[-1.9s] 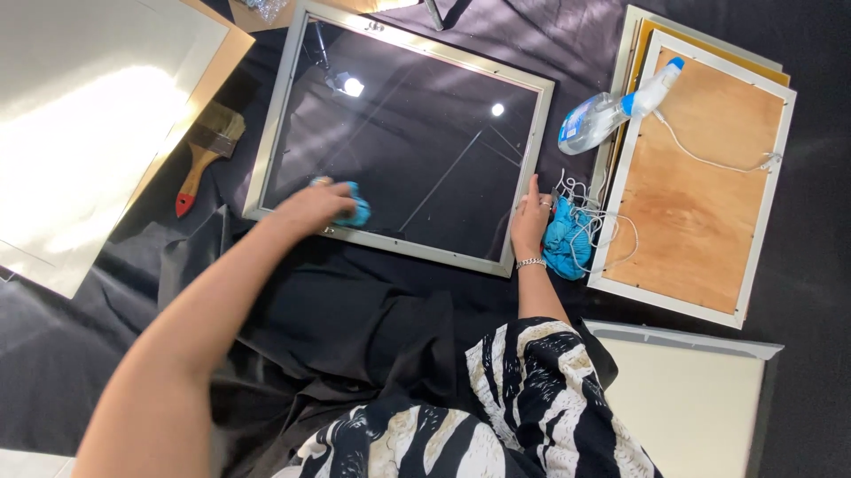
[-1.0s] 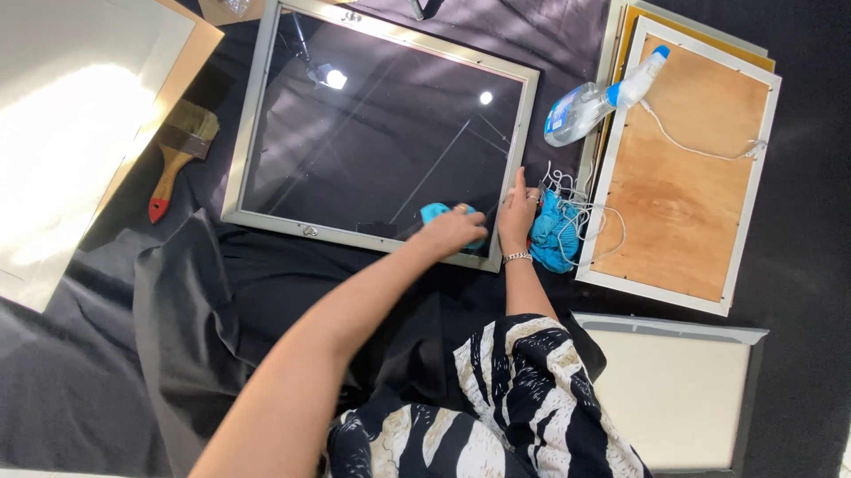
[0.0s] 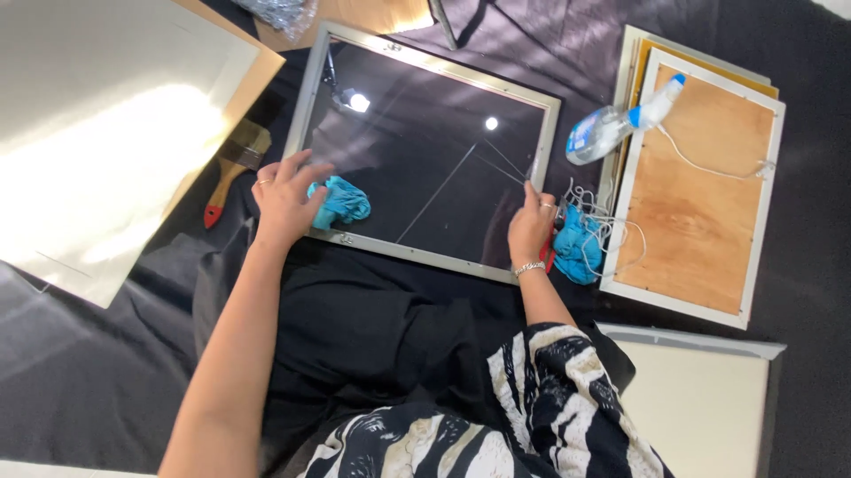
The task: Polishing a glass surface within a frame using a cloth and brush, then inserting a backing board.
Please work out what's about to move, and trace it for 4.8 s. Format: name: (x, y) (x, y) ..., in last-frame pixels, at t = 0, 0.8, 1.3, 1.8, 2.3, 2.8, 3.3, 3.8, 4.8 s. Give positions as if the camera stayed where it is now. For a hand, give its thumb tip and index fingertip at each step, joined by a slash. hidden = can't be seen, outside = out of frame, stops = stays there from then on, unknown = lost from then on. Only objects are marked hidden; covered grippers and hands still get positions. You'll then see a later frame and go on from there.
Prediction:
crumpled blue cloth: (342, 202) (319, 189) (308, 197) (326, 146) (310, 172) (339, 52) (317, 185) (375, 91) (413, 127)
left hand: (324, 192)/(329, 168) (291, 193)/(293, 167) (283, 189)/(287, 168) (284, 190)/(289, 164) (293, 189)/(291, 157) (295, 189)/(291, 156) (290, 190)/(286, 157) (289, 187)/(287, 155) (281, 188)/(283, 154)
right hand: (525, 207)/(524, 183) (330, 181)/(323, 164) (316, 216)/(306, 194) (318, 158)/(321, 138) (321, 192)/(310, 183) (348, 64)/(340, 52) (332, 209)/(319, 190) (380, 103)/(372, 87) (418, 137)/(411, 122)

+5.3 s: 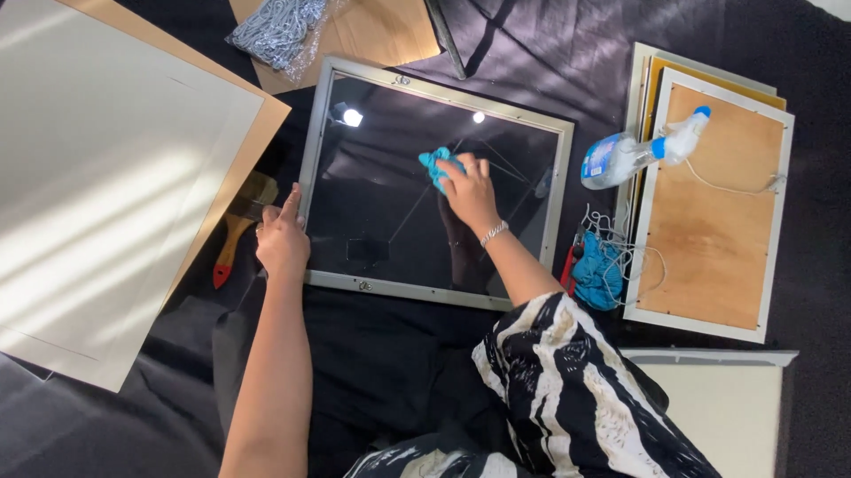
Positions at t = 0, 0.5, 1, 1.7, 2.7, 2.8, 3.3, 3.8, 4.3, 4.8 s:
crumpled blue cloth: (439, 166) (449, 222) (485, 126) (487, 181) (510, 219) (512, 181) (519, 137) (515, 274) (411, 245) (389, 240)
left hand: (297, 221)/(296, 191) (298, 225)/(298, 190) (301, 225)/(298, 192) (296, 223)/(295, 190) (300, 222)/(297, 189) (300, 223)/(297, 189) (299, 223)/(294, 190) (304, 218)/(299, 186) (315, 235)/(307, 196) (338, 252)/(336, 212)
right hand: (441, 179)/(437, 162) (462, 232)/(450, 219) (492, 140)/(485, 124) (498, 193)/(488, 177) (517, 229)/(511, 214) (522, 191)/(517, 178) (523, 153)/(523, 136) (522, 287)/(521, 274) (416, 258)/(412, 243) (406, 246)/(394, 241)

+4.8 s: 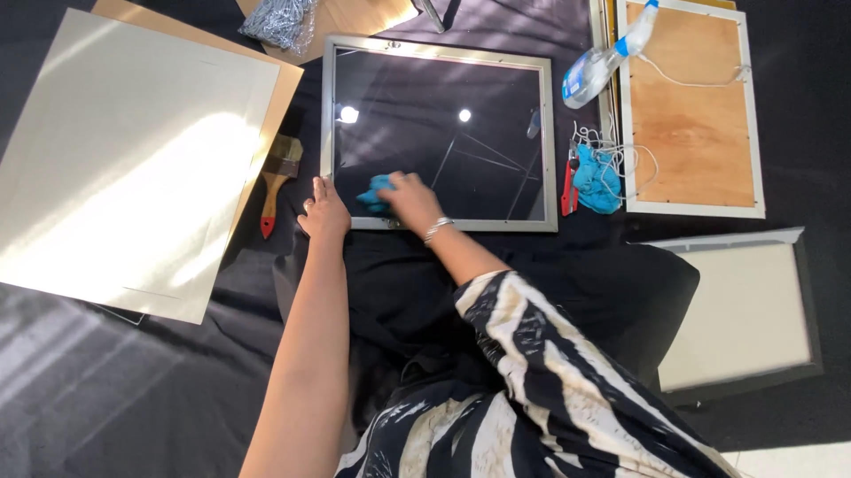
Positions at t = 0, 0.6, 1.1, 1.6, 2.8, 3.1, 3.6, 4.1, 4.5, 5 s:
crumpled blue cloth: (378, 193) (435, 170) (370, 164) (508, 163) (324, 108) (325, 83) (330, 186) (324, 55) (468, 78) (469, 85)
left hand: (333, 214)/(326, 179) (328, 210)/(322, 186) (322, 201)/(317, 185) (312, 210)/(308, 188) (307, 197)/(300, 177) (305, 195)/(297, 174) stops
right hand: (394, 196)/(382, 193) (438, 184)/(434, 173) (380, 183)/(365, 171) (498, 176)/(506, 164) (334, 112)/(320, 110) (324, 90)/(319, 87) (342, 193)/(334, 191) (328, 75)/(325, 57) (467, 96)/(468, 82) (456, 100)/(466, 86)

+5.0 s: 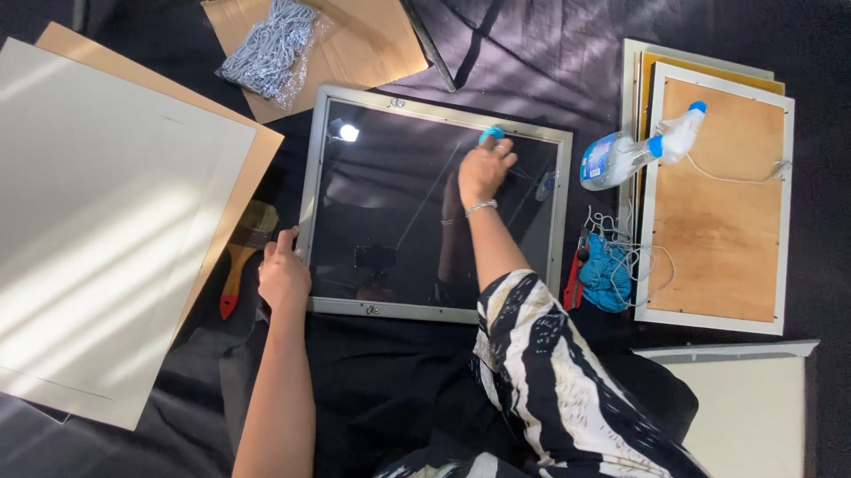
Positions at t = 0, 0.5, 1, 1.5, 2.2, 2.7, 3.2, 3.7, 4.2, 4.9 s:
crumpled blue cloth: (492, 137) (366, 152) (519, 195) (318, 203) (526, 223) (334, 217) (489, 231) (413, 227) (354, 249) (457, 270)
right hand: (476, 151)/(489, 138) (372, 165)/(358, 156) (502, 208)/(516, 197) (323, 235)/(314, 210) (522, 234)/(528, 216) (331, 243)/(329, 218) (490, 251)/(488, 233) (401, 249)/(407, 227) (363, 263)/(354, 255) (456, 283)/(454, 280)

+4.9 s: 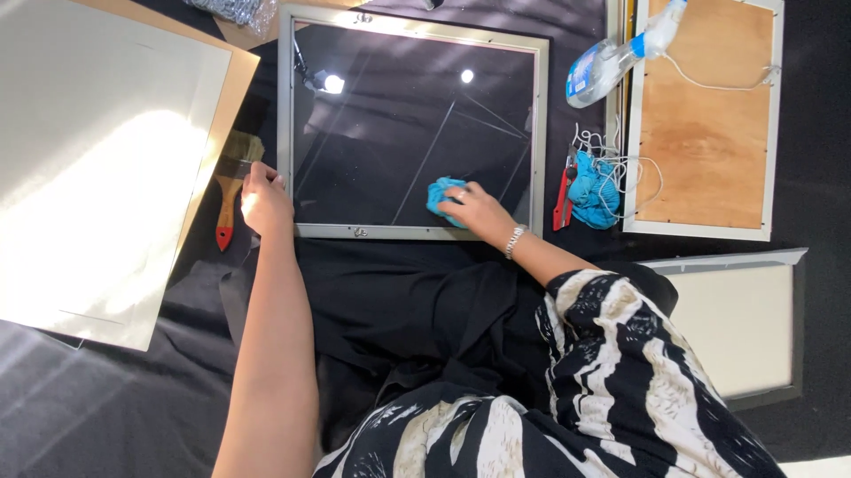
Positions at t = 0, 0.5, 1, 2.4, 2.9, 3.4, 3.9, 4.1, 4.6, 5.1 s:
crumpled blue cloth: (445, 197) (300, 196) (323, 202) (509, 212) (317, 182) (494, 140) (346, 146) (288, 143) (517, 95) (309, 71)
left hand: (277, 179)/(273, 178) (284, 181)/(277, 180) (282, 183)/(278, 180) (284, 182)/(279, 181) (282, 188)/(274, 184) (276, 191)/(271, 162) (280, 194)/(274, 164) stops
right hand: (445, 210)/(443, 207) (303, 211)/(299, 214) (336, 212)/(329, 218) (511, 219)/(509, 219) (312, 192)/(309, 192) (497, 146)/(493, 142) (343, 171)/(340, 149) (290, 156)/(280, 147) (516, 113)/(516, 92) (316, 87)/(305, 73)

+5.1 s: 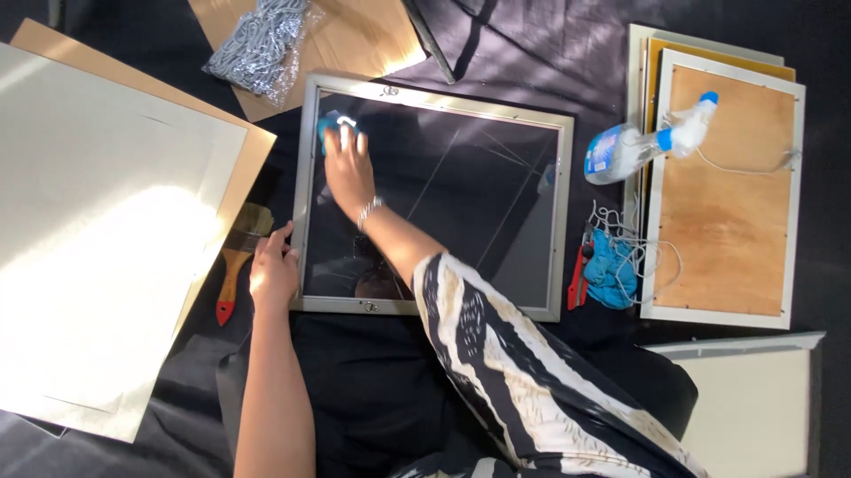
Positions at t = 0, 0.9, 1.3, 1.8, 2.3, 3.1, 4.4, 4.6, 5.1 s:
crumpled blue cloth: (330, 129) (502, 172) (405, 206) (311, 222) (515, 251) (355, 261) (547, 195) (548, 157) (546, 186)
left hand: (296, 255)/(293, 226) (312, 237)/(306, 209) (436, 237)/(429, 212) (325, 250)/(320, 231) (513, 275)/(522, 270) (345, 279)/(360, 277) (546, 203)/(553, 200) (550, 165)/(557, 162) (543, 201)/(550, 195)
right hand: (336, 145)/(326, 131) (495, 187)/(499, 173) (508, 229)/(508, 203) (548, 223)/(558, 214) (555, 223)/(563, 215) (546, 221)/(556, 210) (562, 233)/(565, 218) stops

